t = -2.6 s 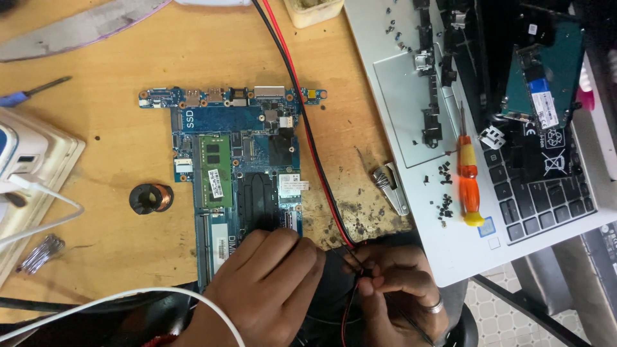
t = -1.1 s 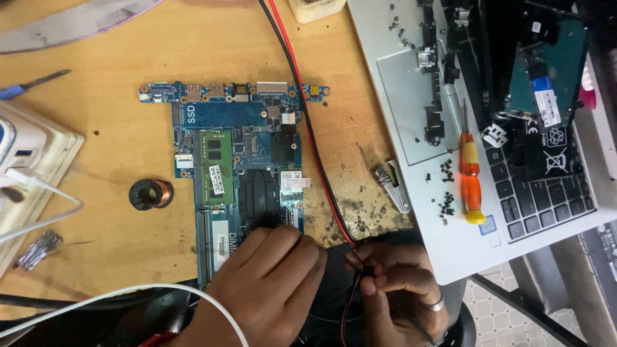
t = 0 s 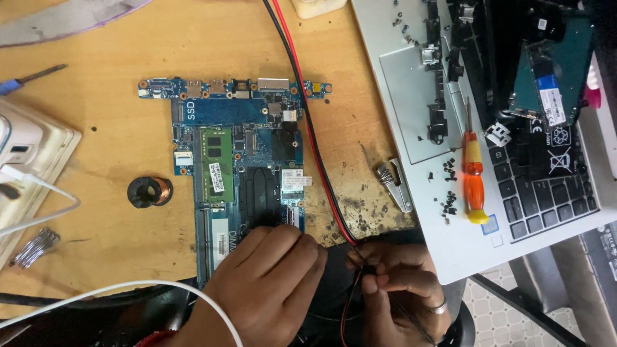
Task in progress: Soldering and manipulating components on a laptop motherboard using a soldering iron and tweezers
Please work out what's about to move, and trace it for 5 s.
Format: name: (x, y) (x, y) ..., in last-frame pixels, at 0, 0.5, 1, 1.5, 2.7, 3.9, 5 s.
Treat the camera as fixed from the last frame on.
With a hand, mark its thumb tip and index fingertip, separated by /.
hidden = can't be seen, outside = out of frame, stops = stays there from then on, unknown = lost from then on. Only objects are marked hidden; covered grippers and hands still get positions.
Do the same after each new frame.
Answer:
left hand: (328, 268)/(315, 254) (327, 268)/(316, 256) (321, 267)/(314, 256) (321, 264)/(312, 254) (324, 260)/(312, 254) (318, 258)/(303, 271) (319, 264)/(301, 277)

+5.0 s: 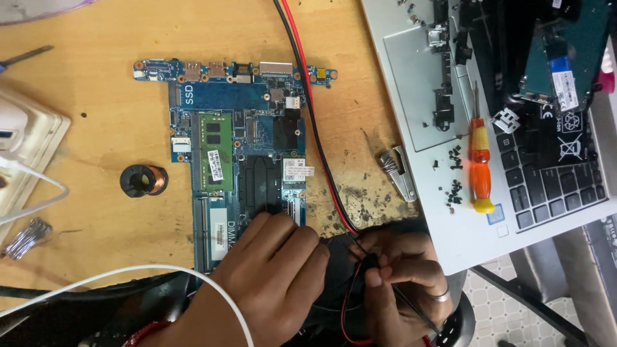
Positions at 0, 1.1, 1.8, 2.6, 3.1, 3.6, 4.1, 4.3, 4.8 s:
black tweezers: (391, 285) (391, 285) (392, 284) (390, 289) (381, 284) (381, 281) stops
left hand: (325, 256)/(306, 269) (322, 252)/(304, 272) (330, 253)/(314, 274) (323, 245)/(302, 270) stops

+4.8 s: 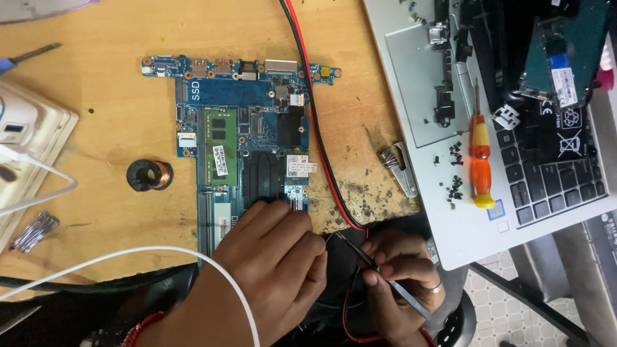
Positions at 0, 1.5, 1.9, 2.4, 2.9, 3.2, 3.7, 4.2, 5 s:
black tweezers: (385, 276) outside outside (350, 18) stops
left hand: (327, 242)/(304, 266) (323, 285)/(301, 301) (311, 294)/(300, 311) (330, 288)/(328, 265) (349, 201)/(319, 221) (340, 197)/(311, 213) (334, 267)/(317, 265) (336, 275)/(329, 273) (313, 277)/(289, 297)
right hand: (371, 275)/(385, 275) (372, 62)/outside (325, 47)/outside unknown

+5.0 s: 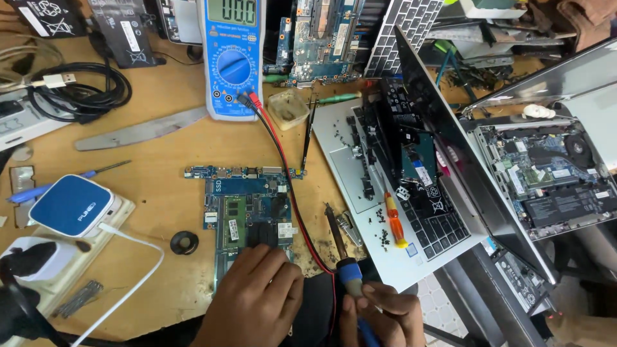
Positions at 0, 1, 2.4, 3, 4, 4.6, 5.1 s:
blue-handled soldering iron: (349, 275) (356, 270) (405, 257) (391, 243) (382, 242) stops
left hand: (302, 270)/(287, 290) (303, 271)/(288, 291) (304, 250)/(295, 261) (299, 213)/(305, 217) (293, 209)/(300, 210) stops
right hand: (347, 293)/(354, 301) (361, 277)/(364, 300) (400, 284)/(418, 287) (394, 258)/(415, 260) (398, 253)/(412, 253) stops

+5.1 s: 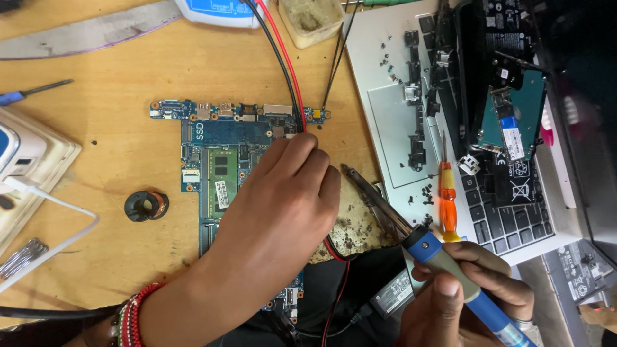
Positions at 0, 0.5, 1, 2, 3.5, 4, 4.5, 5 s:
blue-handled soldering iron: (426, 249) (425, 246) (424, 246) (424, 247) (427, 246) (432, 248) (424, 249) (355, 206)
left hand: (312, 181)/(315, 185) (309, 177)/(317, 181) (313, 176)/(316, 186) (311, 176)/(313, 188) (308, 174)/(313, 185) (300, 178)/(307, 192) (152, 219)/(167, 213) (140, 202)/(153, 202)
right hand: (451, 276)/(474, 271) (449, 273)/(474, 269) (446, 276)/(472, 267) (447, 276)/(472, 271) (451, 276)/(476, 271) (451, 284)/(476, 277) (426, 277)/(465, 287) (381, 229)/(425, 230)

